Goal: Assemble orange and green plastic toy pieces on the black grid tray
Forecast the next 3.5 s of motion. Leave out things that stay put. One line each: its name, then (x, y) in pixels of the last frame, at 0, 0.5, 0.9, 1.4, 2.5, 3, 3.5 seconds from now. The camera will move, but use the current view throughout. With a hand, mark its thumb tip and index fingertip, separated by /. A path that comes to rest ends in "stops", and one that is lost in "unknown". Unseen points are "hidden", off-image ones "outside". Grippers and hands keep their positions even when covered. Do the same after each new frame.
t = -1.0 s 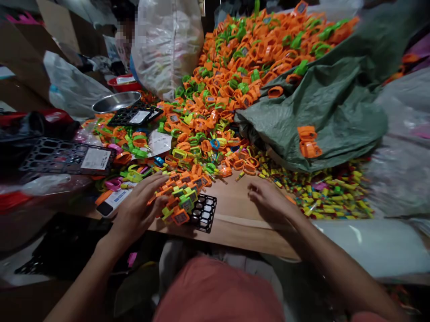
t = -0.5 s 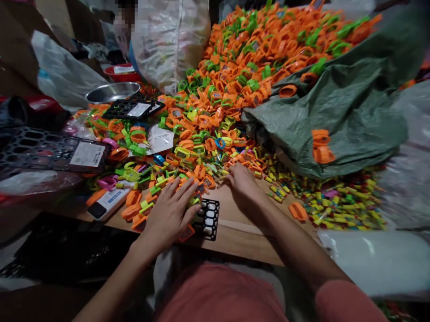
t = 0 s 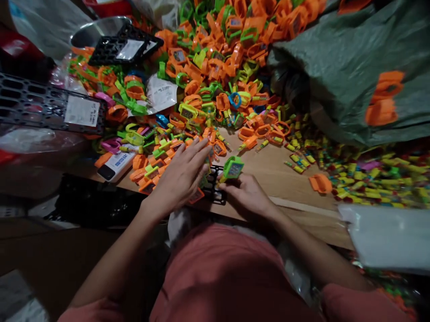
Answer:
black grid tray loaded with toy watches: (181, 177) (181, 174) (182, 176) (184, 176) (172, 174) stops
green toy watch: (232, 169) (212, 197) (208, 199) (203, 202) hidden hidden hidden
orange toy watch: (219, 148) (219, 148) (219, 148) (229, 168) hidden hidden hidden
orange toy watch: hidden hidden hidden (222, 147) (221, 138) (220, 156) (212, 168)
left hand: (210, 166)/(215, 148) (221, 175)/(218, 151) (220, 183)/(217, 153) (206, 172)/(213, 148) (210, 173)/(207, 146) (201, 172)/(207, 145) (200, 171)/(208, 145)
right hand: (220, 185)/(216, 181) (217, 201)/(210, 206) (240, 152)/(236, 152) (224, 183)/(220, 181) (214, 151)/(211, 152) (214, 176)/(212, 168) (212, 182)/(205, 179)

